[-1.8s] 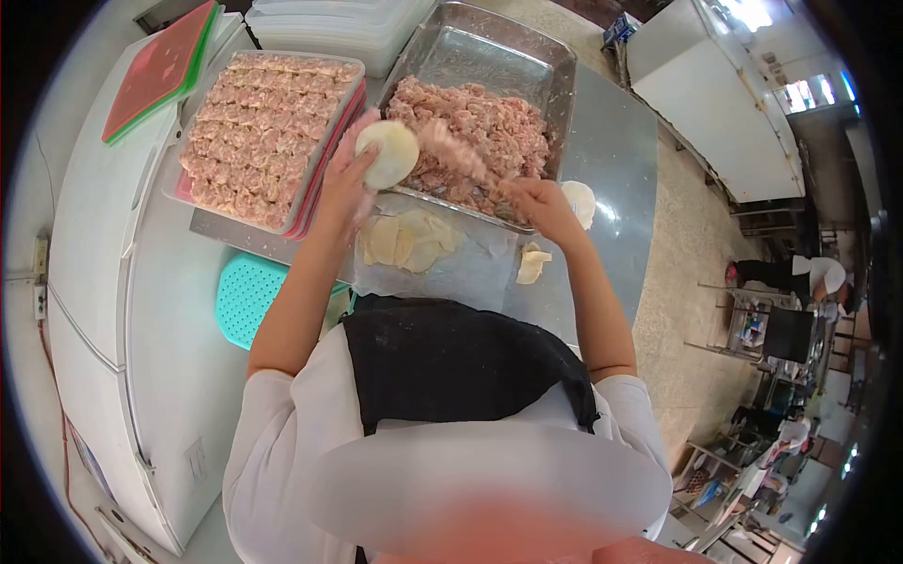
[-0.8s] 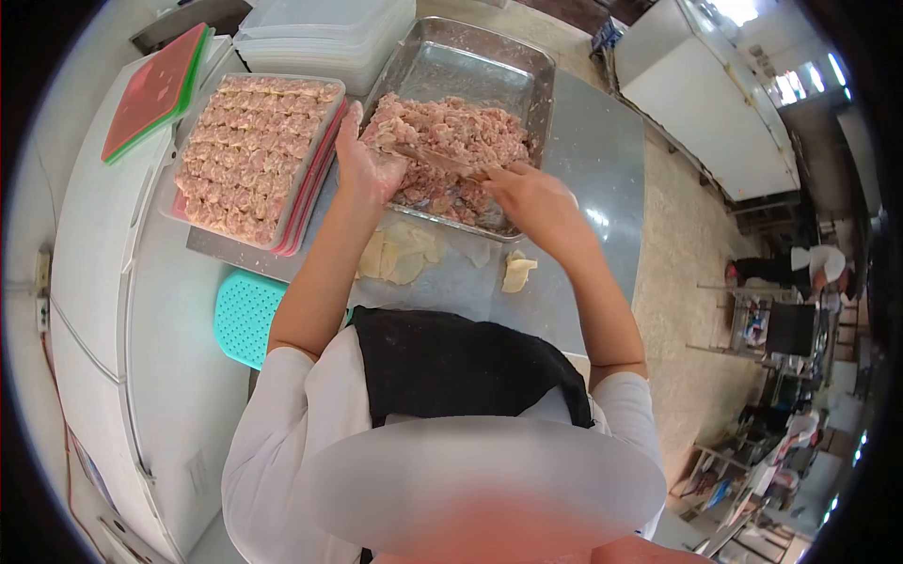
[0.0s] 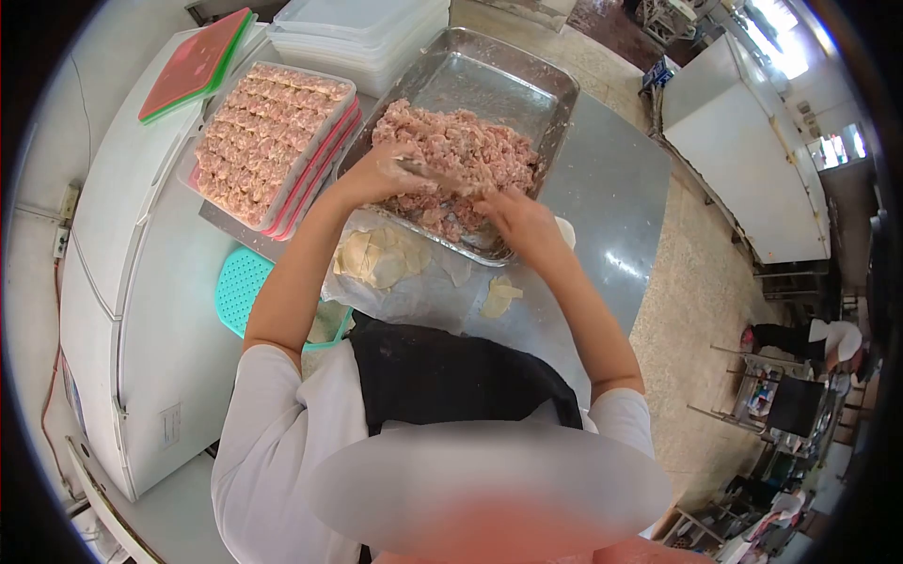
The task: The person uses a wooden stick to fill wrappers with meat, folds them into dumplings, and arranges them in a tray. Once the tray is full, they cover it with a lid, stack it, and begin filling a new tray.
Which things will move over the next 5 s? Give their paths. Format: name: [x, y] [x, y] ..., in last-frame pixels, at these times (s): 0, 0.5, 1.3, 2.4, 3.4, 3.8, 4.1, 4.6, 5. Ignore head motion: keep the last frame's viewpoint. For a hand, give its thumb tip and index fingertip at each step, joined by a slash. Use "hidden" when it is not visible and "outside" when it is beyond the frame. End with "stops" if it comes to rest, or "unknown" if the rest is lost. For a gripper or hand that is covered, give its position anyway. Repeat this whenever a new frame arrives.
wooden stick: [444, 180] [422, 201] [298, 169] [478, 220] [438, 228] [445, 164] [407, 163] [425, 142] [438, 196]
dumpling wrapper with meat filling: [409, 166] [381, 188] [185, 170] hidden hidden hidden hidden hidden hidden
dumpling wrapper with meat filling: hidden hidden hidden hidden [361, 217] [397, 149] [369, 135] [366, 120] [391, 166]
left hand: [421, 188]/[420, 165] [392, 215]/[407, 181] [187, 183]/[185, 158] [201, 182]/[204, 151] [342, 204]/[354, 199] [371, 129]/[399, 127] [329, 107]/[381, 111] [325, 93]/[366, 93] [394, 194]/[413, 174]
right hand: [491, 211]/[491, 203] [466, 236]/[463, 221] [310, 207]/[320, 188] [509, 219]/[523, 227] [461, 237]/[472, 243] [451, 189]/[449, 201] [427, 201]/[438, 195] [445, 188]/[455, 180] [466, 228]/[466, 218]

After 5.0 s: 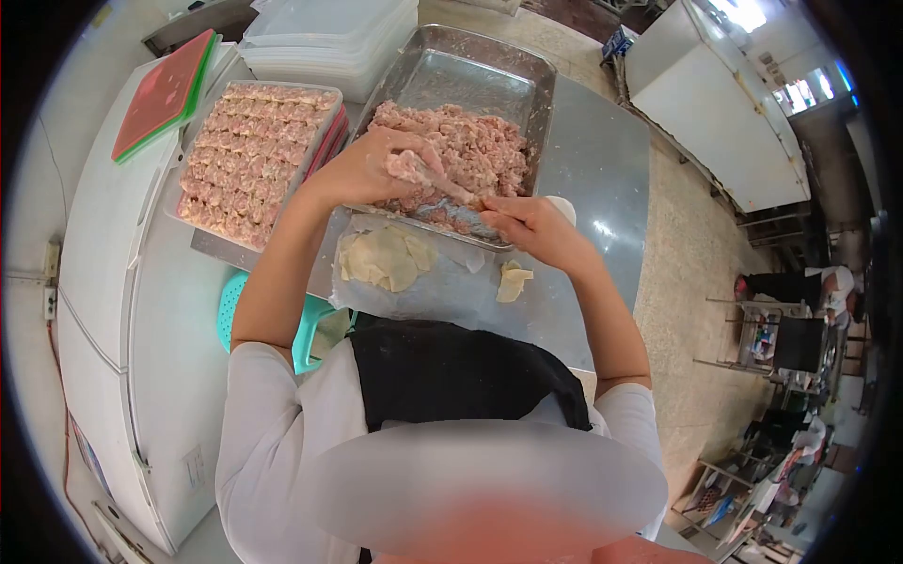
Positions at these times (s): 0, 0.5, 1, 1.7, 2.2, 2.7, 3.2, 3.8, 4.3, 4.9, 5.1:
wooden stick: [454, 190] [488, 175] [452, 176] [364, 162] [333, 180] [334, 184] [346, 187] [464, 208] [514, 198] [463, 221] [437, 221]
dumpling wrapper with meat filling: [406, 166] [421, 158] [396, 167] [169, 188] [182, 183] [178, 186] [176, 189] hidden hidden hidden hidden
dumpling wrapper with meat filling: hidden hidden hidden hidden hidden hidden hidden hidden [386, 246] [377, 224] [355, 212]
left hand: [414, 194]/[430, 172] [429, 182]/[427, 147] [416, 189]/[406, 157] [177, 203]/[171, 174] [179, 196]/[178, 169] [176, 196]/[171, 171] [173, 197]/[172, 173] [390, 278]/[400, 259] [391, 244]/[387, 244] [371, 238]/[383, 226] [346, 218]/[354, 205]
right hand: [488, 218]/[483, 209] [534, 193]/[535, 188] [507, 207]/[507, 192] [392, 211]/[392, 198] [345, 231]/[348, 221] [343, 237]/[349, 227] [360, 240]/[366, 226] [505, 223]/[513, 217] [527, 204]/[531, 204] [495, 229]/[500, 230] [478, 231]/[485, 237]

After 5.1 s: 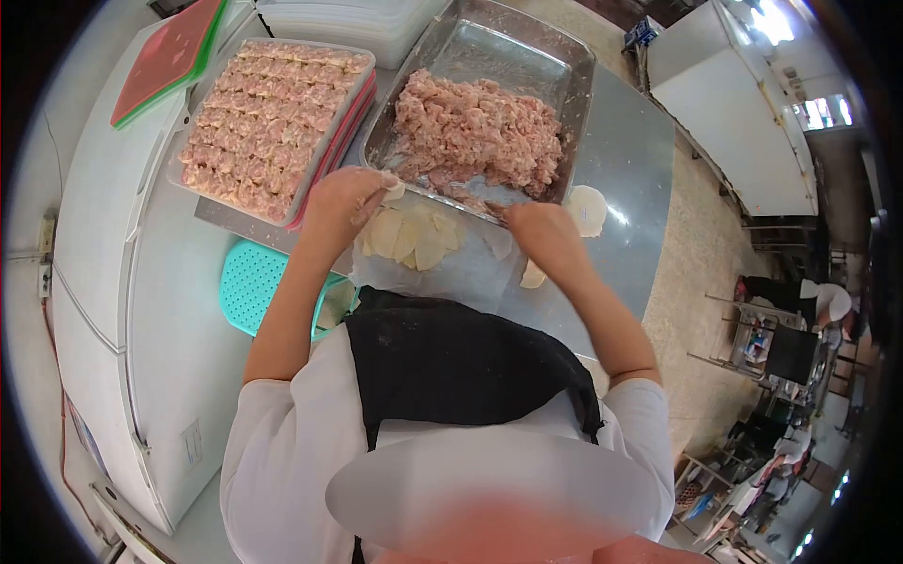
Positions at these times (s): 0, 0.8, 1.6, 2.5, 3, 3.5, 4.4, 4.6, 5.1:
wooden stick: [473, 202] [450, 138] [518, 218] [517, 156] [542, 151] [519, 149] [497, 168] [441, 152] [448, 170]
dumpling wrapper with meat filling: [391, 188] [406, 96] [396, 122] [462, 145] [472, 135] [460, 131] [427, 154] [336, 145] [162, 172]
left hand: [380, 193]/[391, 181] [350, 64]/[414, 60] [413, 132]/[387, 76] [471, 171]/[479, 142] [497, 155]/[488, 115] [478, 157]/[476, 122] [450, 187]/[454, 138] [360, 174]/[360, 128] [163, 179]/[152, 148]
right hand: [516, 216]/[522, 223] [479, 165]/[485, 154] [546, 230]/[561, 236] [565, 183]/[559, 169] [590, 180]/[584, 171] [558, 175]/[559, 168] [556, 200]/[547, 178] [505, 183]/[500, 167] [483, 187]/[490, 168]

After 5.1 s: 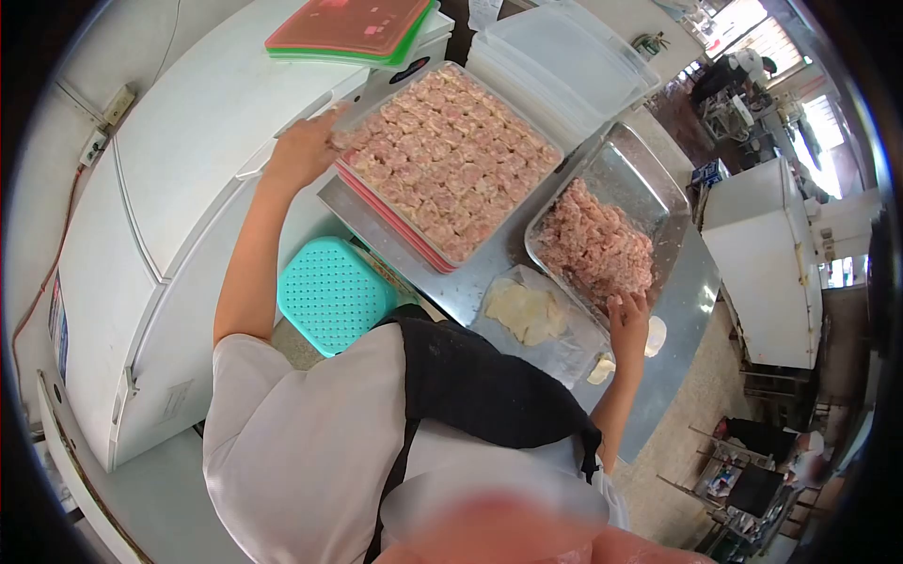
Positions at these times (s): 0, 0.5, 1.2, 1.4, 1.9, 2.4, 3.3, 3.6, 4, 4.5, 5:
wooden stick: [590, 278] [581, 278] [575, 283] [574, 285] hidden hidden hidden hidden hidden hidden [590, 304]
translucent pink lid: [350, 23] [350, 23] [350, 23] [350, 23] [351, 23] [368, 31] [450, 149] [446, 157] [445, 163] [446, 178] [452, 160]
left hand: [342, 148]/[341, 107] [340, 148]/[356, 120] [326, 135]/[343, 86] [338, 83]/[345, 47] [375, 62]/[376, 48] [281, 36]/[277, 37] [355, 104]/[364, 95] [348, 112]/[358, 101] [437, 48]/[446, 45] [461, 51]/[461, 53] [379, 101]/[389, 80]
right hand: [612, 301]/[620, 289] [581, 281]/[588, 271] [560, 282]/[569, 272] [553, 280]/[562, 270] [530, 263]/[540, 251] [546, 298]/[555, 287] [537, 147]/[548, 134] [518, 123]/[538, 108] [514, 127]/[536, 115] [515, 126]/[537, 116] [435, 199]/[463, 163]

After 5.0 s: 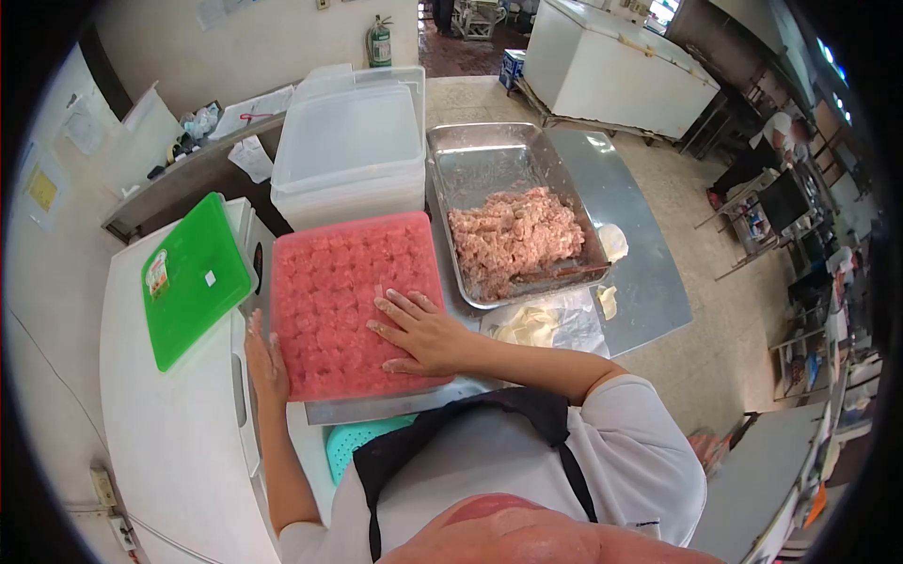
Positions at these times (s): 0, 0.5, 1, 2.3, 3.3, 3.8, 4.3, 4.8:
translucent pink lid: [358, 305] [357, 310] [378, 314] [617, 188] [583, 165] [590, 164] stops
clear plastic tray of dumplings: [358, 310] [358, 310] [368, 314] [607, 194] [583, 169] [590, 171] stops
left hand: [272, 335]/[259, 312] [266, 339]/[259, 321] [269, 361]/[268, 338] [615, 176]/[583, 162] [406, 321]/[367, 314] [337, 455]/[298, 444] [441, 436]/[398, 435] [444, 354]/[412, 342]
right hand: [389, 363]/[374, 317] [386, 388]/[371, 340] [453, 302]/[460, 271] [664, 186]/[653, 184] [619, 180]/[619, 169] [556, 174]/[548, 164] [575, 198]/[571, 198] [605, 200]/[602, 198]

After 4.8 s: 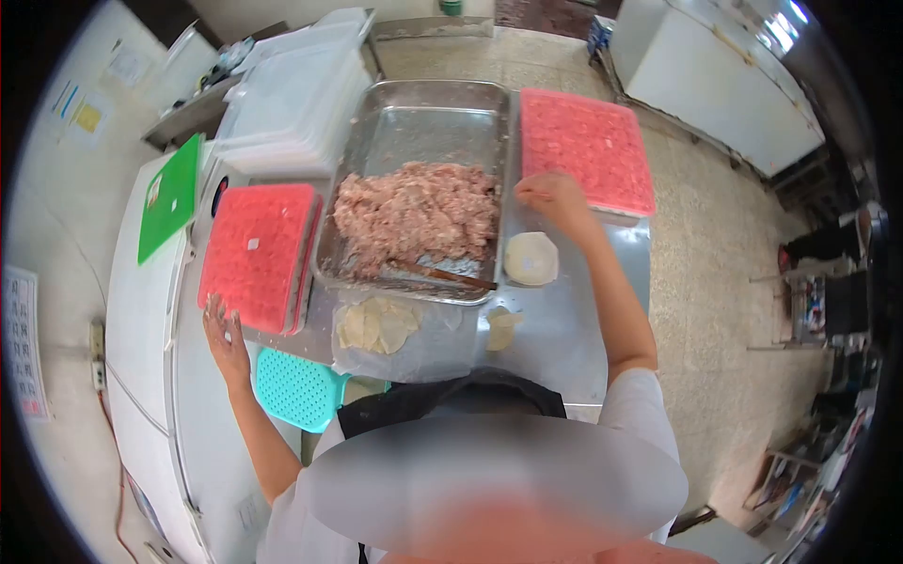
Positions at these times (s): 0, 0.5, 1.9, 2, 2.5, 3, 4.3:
stack of pink-lidded dumpling trays: [260, 257] [260, 257] [222, 300] [236, 294] [570, 228] [623, 172] [605, 133]
left hand: [235, 312]/[217, 294] [185, 293]/[183, 282] [170, 335]/[185, 308] [170, 331]/[188, 302] [429, 219]/[429, 176] [548, 133]/[546, 131] [299, 225]/[263, 190]
right hand: [526, 199]/[523, 195] [328, 215]/[330, 203] [249, 321]/[267, 259] [279, 319]/[300, 244] [654, 271]/[638, 221] [689, 198]/[665, 182] [573, 160]/[584, 129]

